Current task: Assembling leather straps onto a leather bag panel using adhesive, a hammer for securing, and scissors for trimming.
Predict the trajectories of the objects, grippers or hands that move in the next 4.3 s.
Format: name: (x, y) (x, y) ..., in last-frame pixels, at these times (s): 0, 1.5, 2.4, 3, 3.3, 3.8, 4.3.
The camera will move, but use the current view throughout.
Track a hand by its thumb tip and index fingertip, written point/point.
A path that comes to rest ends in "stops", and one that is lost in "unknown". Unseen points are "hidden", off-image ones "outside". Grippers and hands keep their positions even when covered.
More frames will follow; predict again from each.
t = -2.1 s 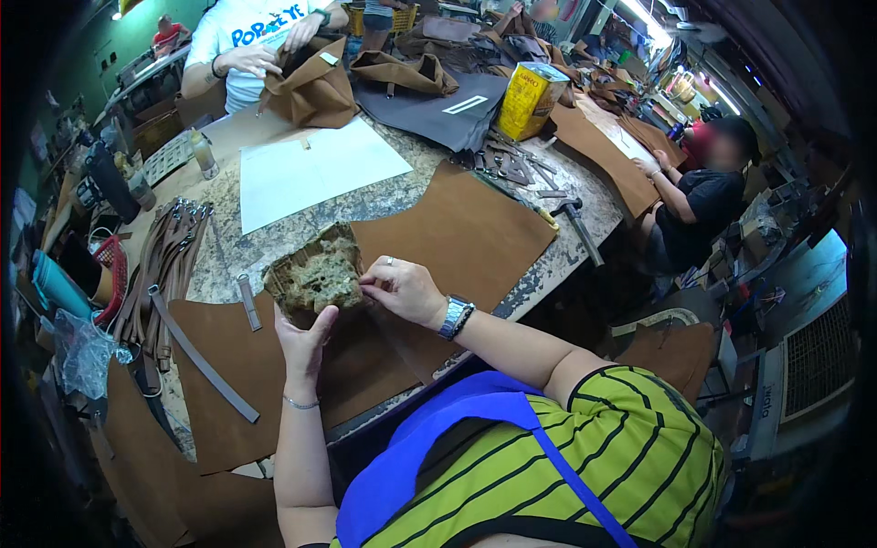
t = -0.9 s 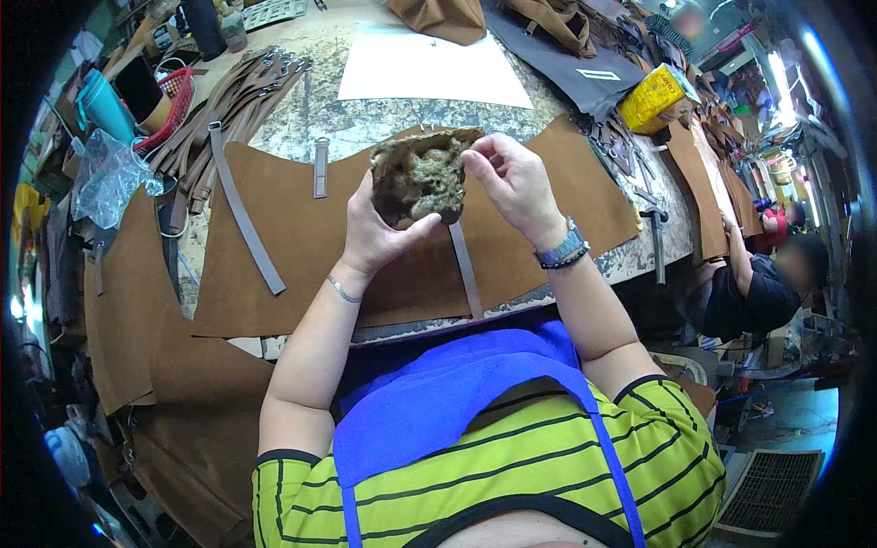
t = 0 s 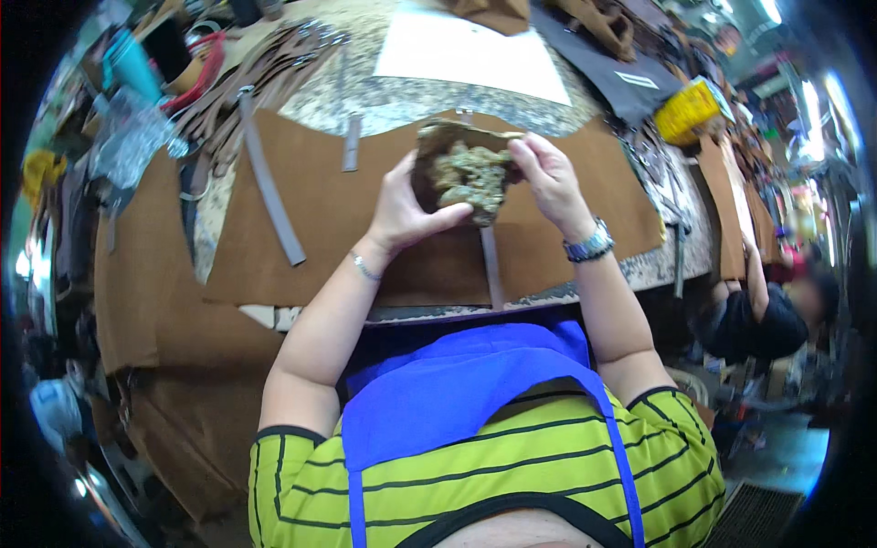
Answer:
lump of dried glue on cardboard: (466, 173) (441, 161) (454, 173) (464, 183) stops
large metal scissors with wrapped handles: (650, 196) (654, 226) (574, 210) (557, 201) (559, 208) (570, 214) (560, 213)
left hand: (467, 207)/(445, 150) (432, 176)/(413, 140) (441, 186)/(431, 151) (448, 193)/(442, 155) (441, 194)/(439, 159) (439, 198)/(439, 161) (445, 208)/(443, 163)
right hand: (515, 143)/(504, 156) (651, 258)/(662, 259) (587, 270)/(604, 253) (569, 263)/(591, 230) (576, 270)/(599, 244) (593, 275)/(621, 253) (578, 279)/(596, 255)

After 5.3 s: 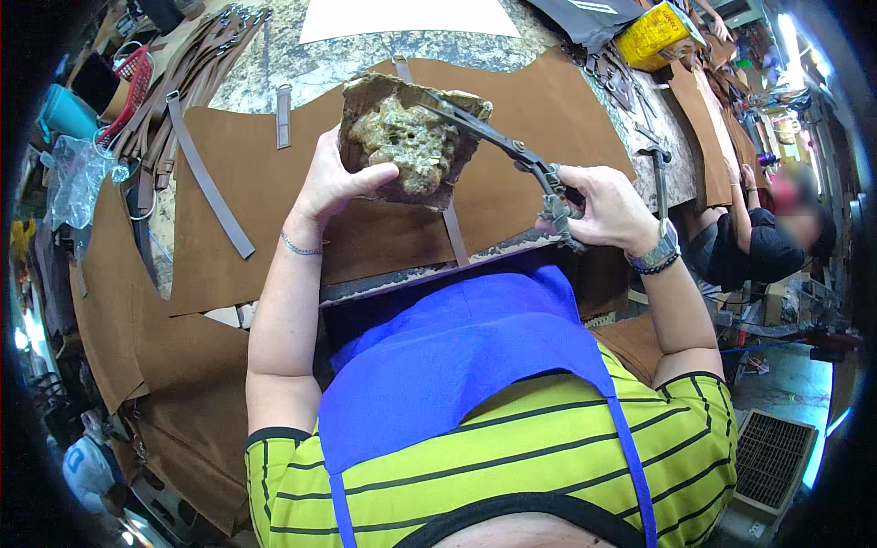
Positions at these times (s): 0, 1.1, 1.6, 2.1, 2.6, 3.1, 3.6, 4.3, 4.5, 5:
lump of dried glue on cardboard: (410, 141) (415, 163) (416, 162) (419, 173) (419, 167) (419, 184) (406, 171) (381, 143) (378, 147) (542, 86)
large metal scissors with wrapped handles: (522, 153) (527, 170) (524, 169) (528, 175) (528, 178) (532, 187) (605, 148) (638, 156) stops
left hand: (396, 171)/(388, 120) (385, 177)/(391, 136) (390, 172)/(395, 135) (395, 183)/(402, 145) (391, 179)/(397, 142) (392, 192)/(402, 155) (383, 175)/(387, 146) (339, 152)/(340, 124) (339, 158)/(340, 127) (558, 95)/(511, 49)
right hand: (545, 220)/(573, 197) (571, 218)/(583, 203) (562, 221)/(574, 206) (567, 227)/(581, 207) (565, 227)/(573, 212) (568, 234)/(580, 217) (608, 192)/(615, 180) (608, 108)/(609, 103) (614, 104)/(616, 102) (577, 110)/(573, 102)

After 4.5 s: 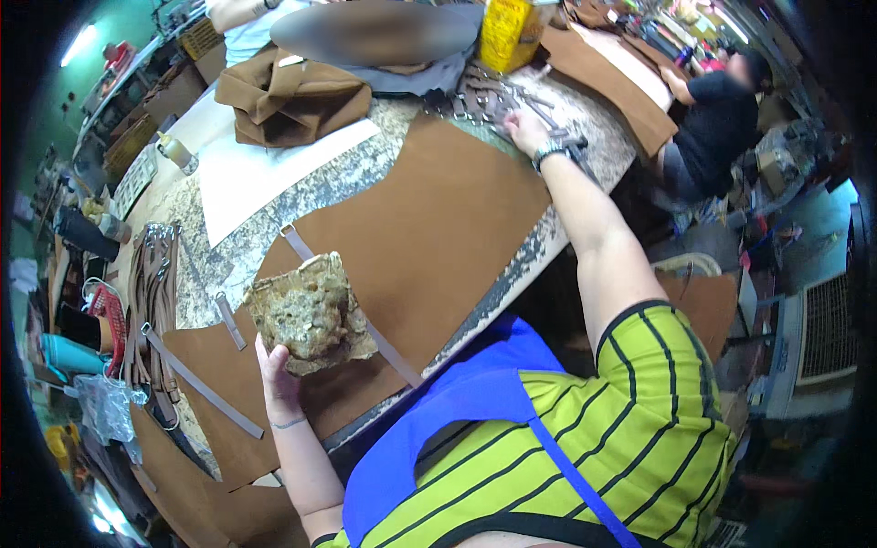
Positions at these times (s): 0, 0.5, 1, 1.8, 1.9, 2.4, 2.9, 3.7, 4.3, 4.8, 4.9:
lump of dried glue on cardboard: (308, 314) (399, 194) outside hidden hidden hidden hidden hidden hidden hidden hidden
small piece of dried glue: hidden hidden hidden (358, 295) (357, 290) (359, 292) (360, 298) (370, 308) hidden hidden hidden
left hand: (279, 347)/(276, 306) (389, 229)/(354, 178) (323, 315)/(294, 290) (374, 330)/(336, 279) stops
right hand: (509, 123)/(511, 119) (453, 183)/(447, 175) outside (368, 293)/(364, 286) (364, 293)/(360, 285) (367, 297)/(369, 290) (366, 300)/(371, 292) (375, 307)/(380, 299) (365, 309)/(360, 305) (344, 294)/(342, 289) (350, 299)/(350, 294)

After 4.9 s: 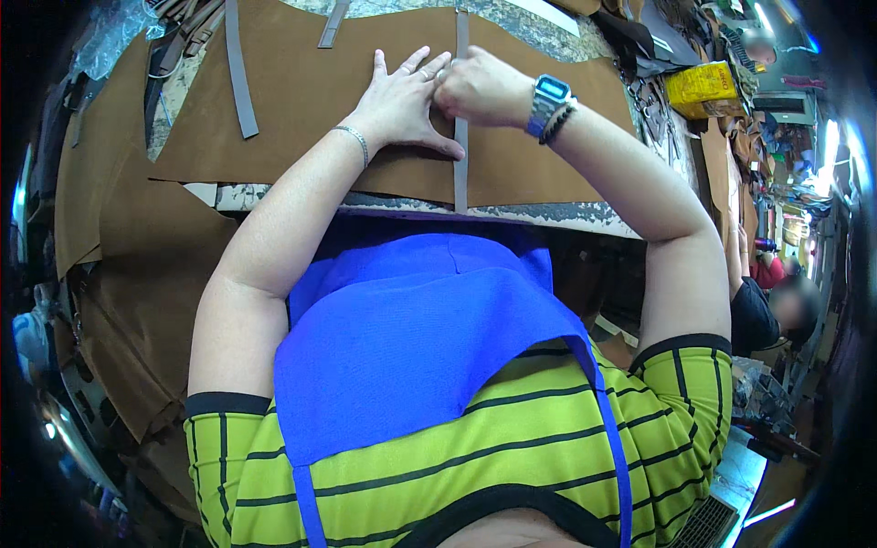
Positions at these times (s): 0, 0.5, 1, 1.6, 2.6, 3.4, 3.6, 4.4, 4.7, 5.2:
small piece of dried glue: hidden hidden hidden (486, 113) (448, 136) (438, 104) (441, 101) hidden hidden hidden
right hand: (452, 106)/(455, 102) (455, 111)/(457, 106) (456, 122)/(457, 120) (491, 113)/(491, 111) (454, 139)/(443, 138) (449, 103)/(452, 83) (449, 101)/(452, 83) (452, 95)/(452, 83) stops

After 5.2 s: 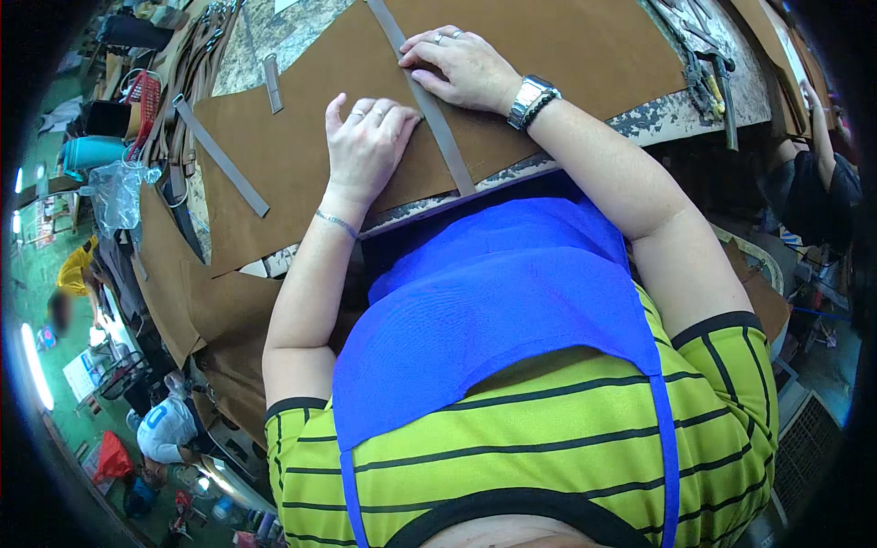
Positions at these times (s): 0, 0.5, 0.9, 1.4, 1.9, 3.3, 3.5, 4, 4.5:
left hand: (412, 114)/(405, 114) (413, 109)/(405, 106) (408, 103)/(402, 97) (409, 93)/(402, 91) (403, 90)/(398, 90) (410, 94)/(403, 91) (410, 101)/(402, 102) (406, 92)/(397, 97) (420, 114)/(413, 119)

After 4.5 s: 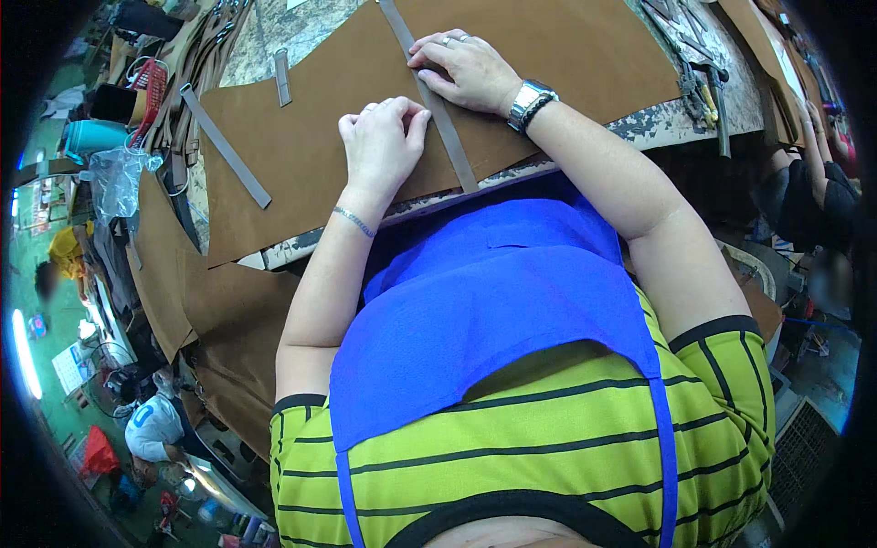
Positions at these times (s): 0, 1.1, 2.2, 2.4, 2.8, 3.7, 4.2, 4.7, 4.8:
left hand: (423, 115)/(416, 119) (390, 80)/(388, 77) (453, 123)/(416, 63) (453, 127)/(415, 65) unknown
right hand: (425, 72)/(421, 62) (430, 97)/(427, 81) (437, 59)/(431, 52) (425, 75)/(420, 69) (450, 102)/(440, 103) (444, 69)/(433, 69) (426, 79)/(410, 83) (443, 106)/(424, 114) (439, 93)/(420, 99)

